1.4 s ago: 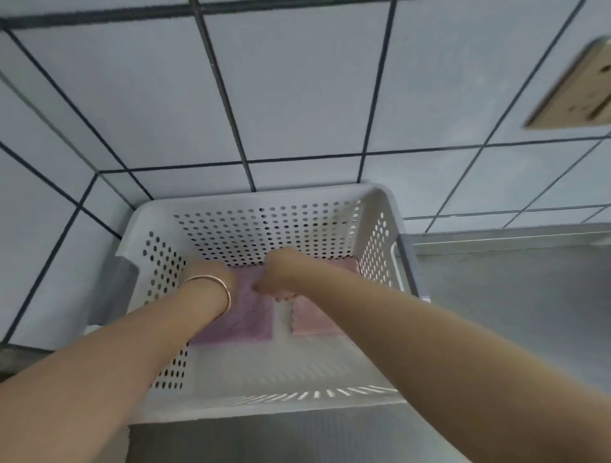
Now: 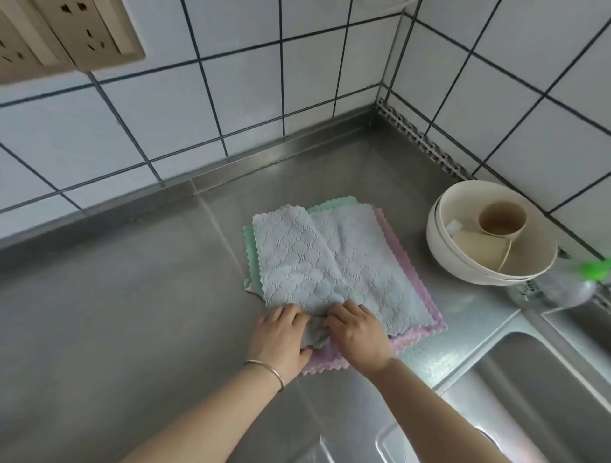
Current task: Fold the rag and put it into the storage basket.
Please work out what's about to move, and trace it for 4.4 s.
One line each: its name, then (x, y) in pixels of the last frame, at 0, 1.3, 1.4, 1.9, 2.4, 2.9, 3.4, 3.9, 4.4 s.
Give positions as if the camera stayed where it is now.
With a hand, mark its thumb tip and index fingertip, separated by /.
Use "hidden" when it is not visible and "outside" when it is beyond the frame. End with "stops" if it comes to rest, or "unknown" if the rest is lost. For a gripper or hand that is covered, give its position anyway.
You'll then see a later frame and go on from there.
purple and grey rag: (334, 267) (103, 310) (49, 307) (49, 349) (110, 378) (128, 367) (111, 368) stops
left hand: (310, 367)/(307, 334) outside outside outside outside outside/(6, 360) (48, 415)/(31, 379) outside/(78, 460) outside
right hand: (335, 326)/(333, 331) (176, 200)/(180, 203) (119, 193)/(125, 198) (164, 357)/(155, 358) (177, 328)/(175, 340) (188, 280)/(183, 296) (149, 373)/(149, 328) (158, 456)/(176, 422) (193, 401)/(178, 393)

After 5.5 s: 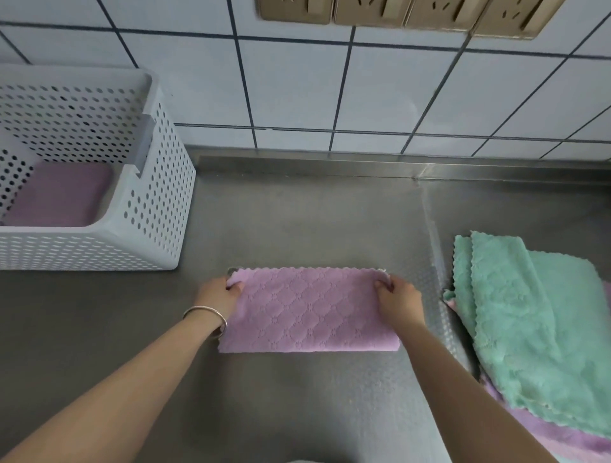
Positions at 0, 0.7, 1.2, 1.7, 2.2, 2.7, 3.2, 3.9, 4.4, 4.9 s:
purple and grey rag: (309, 310) (310, 309) (308, 308) (286, 308) (270, 304) (265, 307) (270, 310) (266, 309) (262, 327) outside
left hand: (231, 278)/(234, 285) (237, 280)/(217, 272) (333, 344)/(329, 283) (346, 285)/(340, 294) (262, 267)/(266, 283) (244, 280)/(234, 282) (265, 305)/(256, 279) (243, 301)/(216, 295) (217, 311)/(213, 310) outside
right hand: (383, 282)/(379, 287) (391, 278)/(398, 281) (378, 330)/(391, 329) (351, 327)/(355, 327) (287, 348)/(281, 301) (291, 367)/(279, 312) (279, 309)/(282, 290) (299, 309)/(306, 287) (297, 326)/(299, 335) (67, 193)/(58, 209)

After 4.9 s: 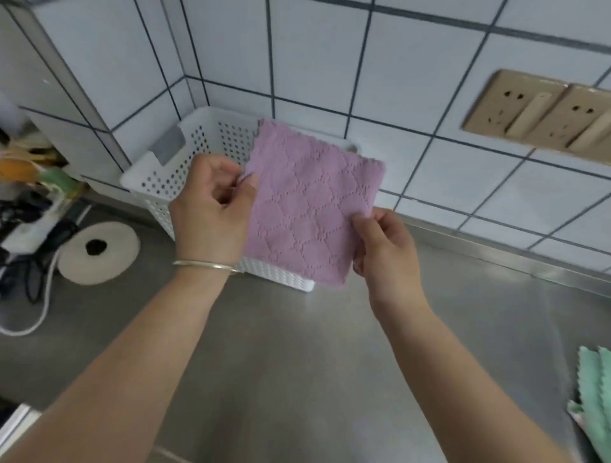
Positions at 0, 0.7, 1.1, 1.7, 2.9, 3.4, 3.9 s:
purple and grey rag: (308, 203) (229, 192) (234, 196) (240, 201) stops
right hand: (353, 218)/(359, 228) (250, 203)/(250, 200) unknown

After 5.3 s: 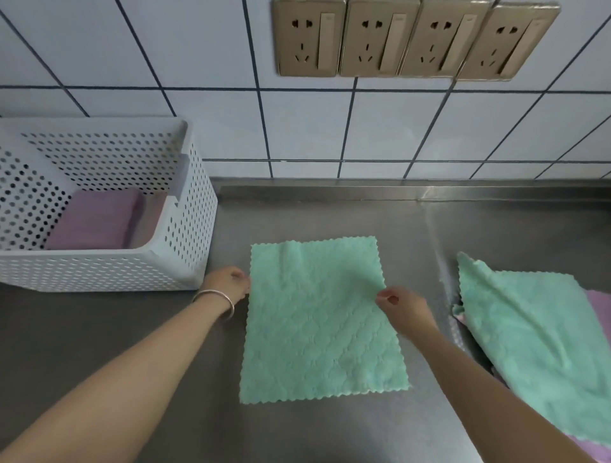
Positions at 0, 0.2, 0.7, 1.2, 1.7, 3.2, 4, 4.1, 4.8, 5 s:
green and pink rag: (320, 320) (320, 316) (319, 311) (319, 310) (319, 312) (320, 307) (319, 306) (319, 307) (308, 301) (292, 294)
left hand: (249, 280)/(249, 290) (249, 256)/(251, 268) (250, 244)/(246, 245) (303, 377)/(295, 368) (255, 387)/(273, 371) (262, 271)/(257, 276) (333, 328)/(323, 281) (335, 331)/(325, 282) (333, 286)/(323, 268) (324, 274)/(318, 293)
right hand: (378, 298)/(376, 296) (383, 270)/(382, 268) (389, 268)/(393, 265) (344, 382)/(347, 359) (397, 399)/(381, 375) (385, 282)/(384, 289) (380, 321)/(397, 318) (379, 321)/(397, 322) (361, 313)/(368, 310) (311, 322)/(314, 307)

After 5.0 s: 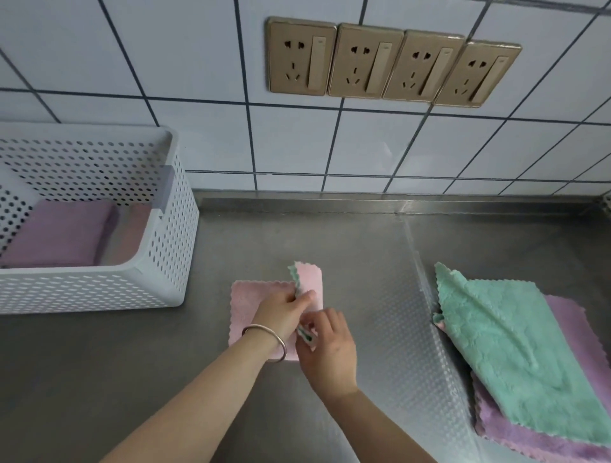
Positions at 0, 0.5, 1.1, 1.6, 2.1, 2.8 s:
green and pink rag: (282, 310) (269, 317) (268, 318) (271, 317) (269, 320) (271, 349)
left hand: (315, 289)/(308, 308) (235, 303)/(235, 291) (232, 307)/(225, 301) (264, 324)/(256, 296) (244, 324)/(236, 310) (253, 345)/(240, 342)
right hand: (302, 338)/(304, 322) (297, 372)/(295, 299) (278, 358)/(281, 325) (277, 319)/(292, 297) (301, 319)/(305, 301) (305, 347)/(315, 357)

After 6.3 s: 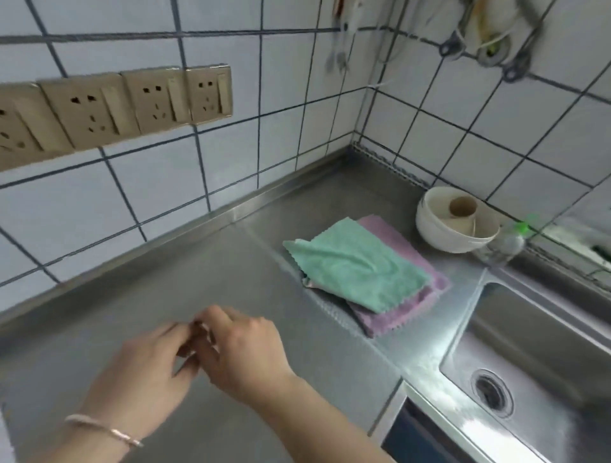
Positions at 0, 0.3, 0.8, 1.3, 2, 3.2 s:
green and pink rag: (358, 264) (358, 264) (365, 247) (286, 291) (149, 306) (215, 382)
left hand: (202, 373)/(205, 345) (319, 337)/(325, 335) (366, 291)/(360, 280) (267, 293)/(258, 288) outside/(32, 396) (84, 372)/(101, 380)
right hand: (198, 336)/(202, 328) (359, 319)/(361, 312) (370, 266)/(375, 276) (312, 275)/(317, 271) (238, 270)/(242, 272) (233, 285)/(235, 291)

